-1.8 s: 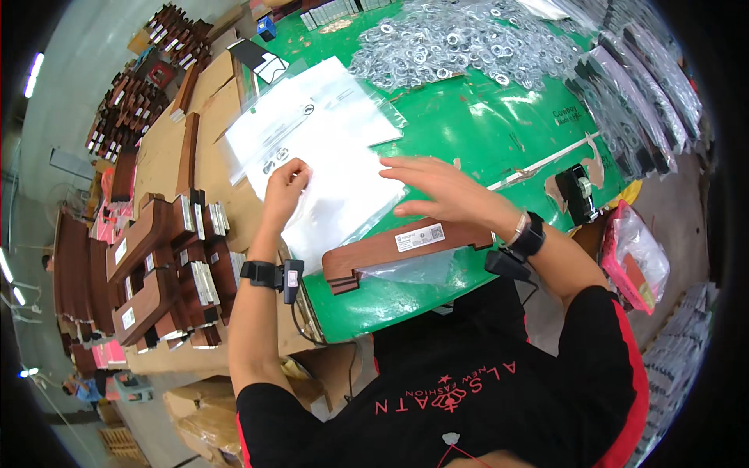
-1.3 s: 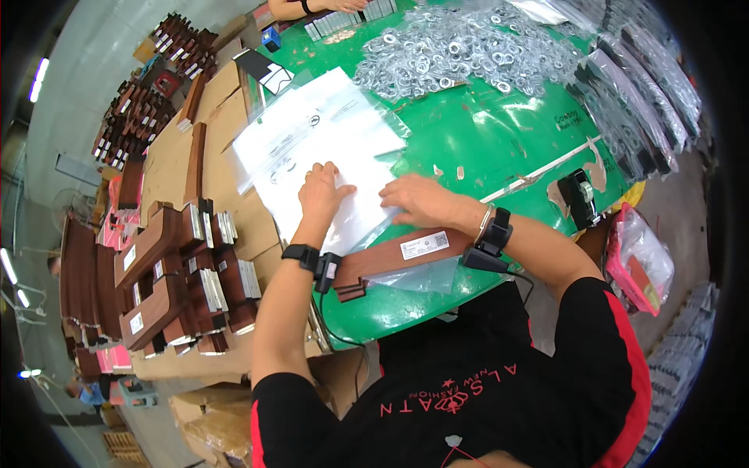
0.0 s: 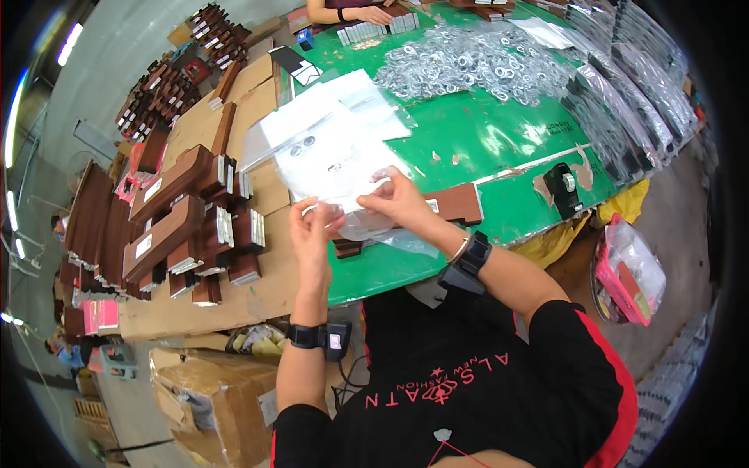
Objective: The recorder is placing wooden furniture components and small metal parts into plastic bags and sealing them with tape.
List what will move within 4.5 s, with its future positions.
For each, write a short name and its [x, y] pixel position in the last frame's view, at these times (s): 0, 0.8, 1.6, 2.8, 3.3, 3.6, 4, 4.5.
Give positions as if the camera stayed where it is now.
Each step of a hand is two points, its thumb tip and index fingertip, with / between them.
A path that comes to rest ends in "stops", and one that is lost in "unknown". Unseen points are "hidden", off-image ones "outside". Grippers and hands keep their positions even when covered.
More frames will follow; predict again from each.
stack of brown wooden furniture parts: [419, 213] [405, 217] [417, 235] [436, 253] [386, 220] [408, 210] [410, 197] [413, 183]
clear plastic bag: [337, 170] [273, 268] [353, 251] [364, 172] [382, 188] [409, 179] [414, 181] [422, 192]
left hand: [317, 206]/[318, 202] [255, 321]/[246, 305] [401, 247]/[415, 258] [396, 189]/[394, 158] [450, 255]/[482, 234] [411, 260]/[435, 229] [473, 287]/[489, 264] [438, 278]/[457, 250]
right hand: [364, 198]/[372, 196] [433, 196]/[432, 173] [438, 241]/[428, 213] [453, 255]/[433, 250] [403, 244]/[402, 224] [412, 234]/[412, 215] [414, 236]/[423, 205] [425, 190]/[422, 174]

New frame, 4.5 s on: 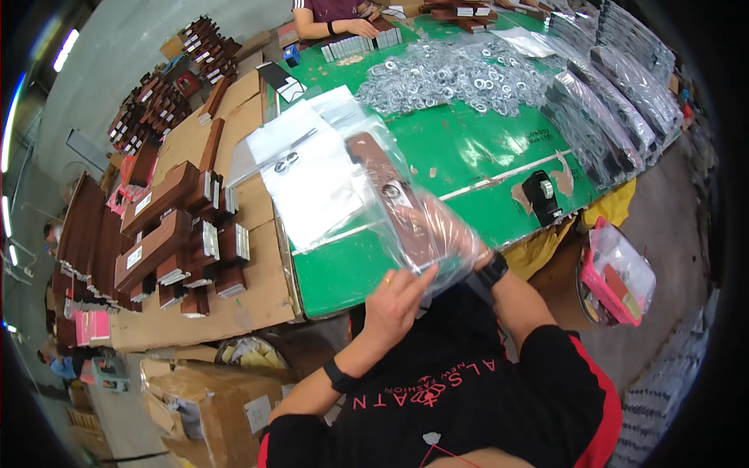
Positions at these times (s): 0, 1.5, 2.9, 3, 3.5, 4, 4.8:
stack of brown wooden furniture parts: [393, 197] [395, 178] [367, 197] [353, 193] [375, 220] [380, 220] [372, 229]
clear plastic bag: [398, 205] [416, 202] [377, 162] [364, 160] [407, 231] [397, 243] [388, 251]
left hand: [416, 288]/[433, 260] [304, 203]/[311, 184] [256, 167]/[260, 165] [250, 163]/[252, 160] [346, 268]/[342, 254] [382, 294]/[380, 267] [316, 277]/[317, 220]
right hand: [402, 203]/[400, 187] [452, 302]/[458, 256] [510, 91]/[493, 91] [496, 87]/[479, 88] [531, 193]/[524, 191] [446, 227]/[421, 180] [442, 223]/[416, 192]

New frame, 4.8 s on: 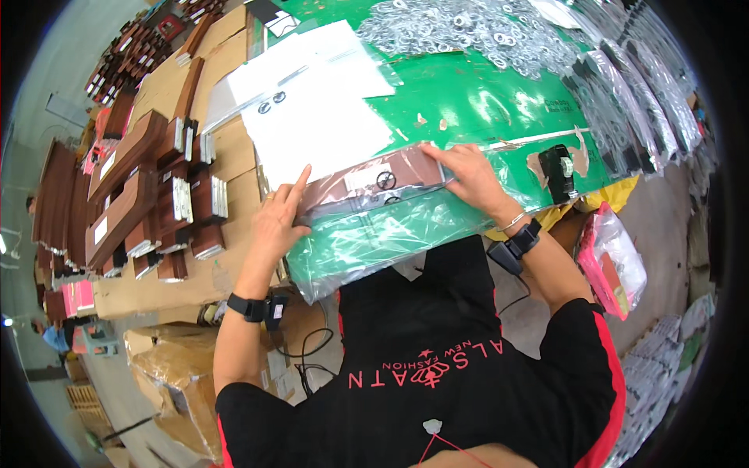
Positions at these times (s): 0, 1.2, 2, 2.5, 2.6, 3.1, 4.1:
stack of brown wooden furniture parts: [369, 181] [360, 175] [373, 166] [369, 173] stops
clear plastic bag: [386, 208] [414, 192] [429, 190] [426, 201] [429, 198] [416, 201] [397, 182]
small packet of metal washers: hidden hidden [521, 104] [499, 147] [488, 158] hidden hidden
left hand: [304, 234]/[307, 169] [437, 181]/[444, 151] [455, 157]/[471, 124] [491, 146]/[494, 141] [493, 142]/[496, 138] [493, 147]/[504, 140] [431, 211]/[451, 191]
right hand: [449, 183]/[424, 145] [490, 109]/[487, 98] [521, 97]/[518, 105] [502, 147]/[499, 148] [485, 154]/[481, 156] [464, 173]/[448, 169] [479, 139]/[480, 117]

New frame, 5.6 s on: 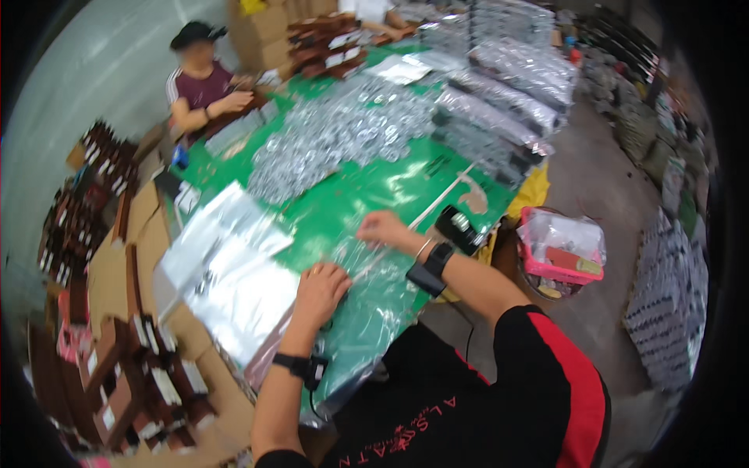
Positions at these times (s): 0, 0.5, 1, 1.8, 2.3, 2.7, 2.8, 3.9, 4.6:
stack of brown wooden furniture parts: [284, 333] [281, 327] [270, 349] [276, 345] [286, 332] [281, 336] [280, 340] [268, 345] [279, 338]
clear plastic bag: [345, 316] [335, 324] [322, 339] [322, 339] [327, 339] [323, 341] [320, 342] [303, 341] [299, 341]
left hand: [347, 284]/[342, 281] [332, 277]/[333, 277] [273, 264]/[282, 250] [301, 292]/[306, 275] [336, 313]/[302, 266] [336, 317]/[309, 268] [335, 317]/[310, 270] [319, 307]/[315, 279] [337, 394]/[291, 368]
right hand: [354, 237]/[358, 235] [325, 256]/[331, 250] [306, 297]/[309, 292] [365, 373]/[343, 353] [406, 315]/[394, 304] [385, 306]/[386, 280] [381, 306]/[377, 284] [331, 294]/[323, 286] [322, 285]/[311, 278]

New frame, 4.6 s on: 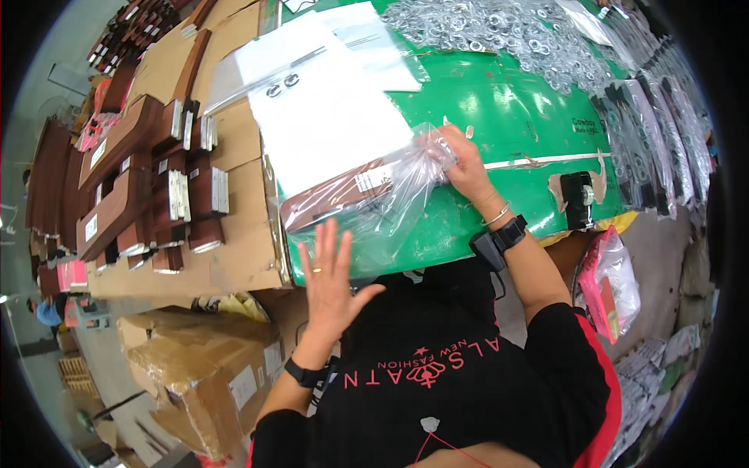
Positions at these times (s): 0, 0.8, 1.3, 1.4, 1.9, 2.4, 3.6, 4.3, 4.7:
stack of brown wooden furniture parts: [360, 187] [364, 191] [368, 188] [369, 191] [378, 183] [374, 190] [384, 180] stops
clear plastic bag: [369, 199] [364, 191] [368, 188] [369, 191] [378, 183] [374, 190] [389, 177] stops
left hand: [375, 279]/[353, 228] [279, 231]/[290, 228] [274, 183]/[282, 192] [274, 184]/[281, 192] [370, 181]/[339, 135] [404, 153]/[393, 154] [428, 153]/[418, 147] [427, 137]/[429, 139] [428, 138]/[431, 139]
right hand: [431, 156]/[424, 141] [434, 153]/[428, 139] [437, 156]/[430, 149] [436, 151]/[431, 149] [434, 143]/[433, 145] [430, 143]/[433, 145] [441, 141]/[446, 142] [459, 121]/[458, 125] [438, 157]/[452, 144]

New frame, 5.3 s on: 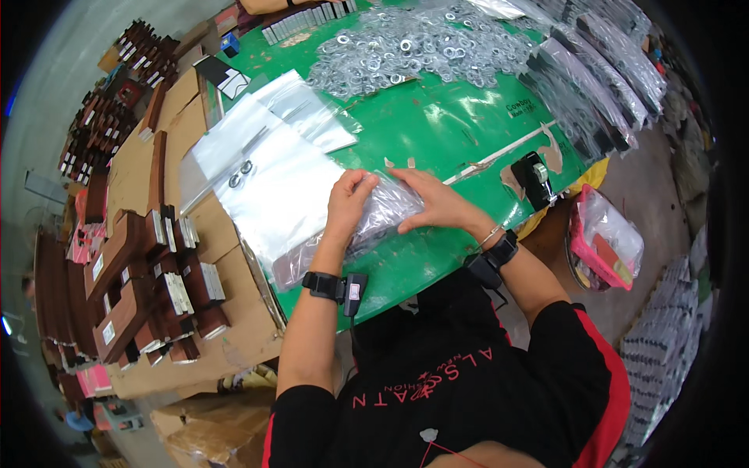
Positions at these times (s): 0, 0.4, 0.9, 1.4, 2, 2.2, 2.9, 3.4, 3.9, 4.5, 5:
stack of brown wooden furniture parts: [352, 228] [354, 230] [351, 224] [348, 224] [364, 236] [365, 235] [373, 226] [438, 216] [486, 190] [494, 203] [401, 220]
clear plastic bag: [355, 226] [356, 228] [353, 223] [351, 222] [364, 236] [365, 235] [373, 226] [438, 216] [486, 190] [494, 203] [401, 220]
left hand: [372, 177]/[374, 184] [375, 178]/[372, 192] [375, 176]/[369, 188] [374, 172]/[367, 184] [416, 190]/[403, 191] [416, 185]/[406, 184] [403, 236]/[407, 200] [457, 222]/[469, 189] [502, 193]/[514, 162] [506, 210]/[528, 184] [423, 219]/[451, 201]
right hand: [398, 225]/[394, 172] [399, 231]/[388, 171] [394, 188]/[393, 176] [390, 216]/[388, 166] [417, 216]/[423, 169] [417, 203]/[415, 179] [419, 197]/[421, 173] [525, 196]/[544, 174] [542, 198]/[549, 187] [529, 209]/[528, 209] [504, 215]/[503, 215]

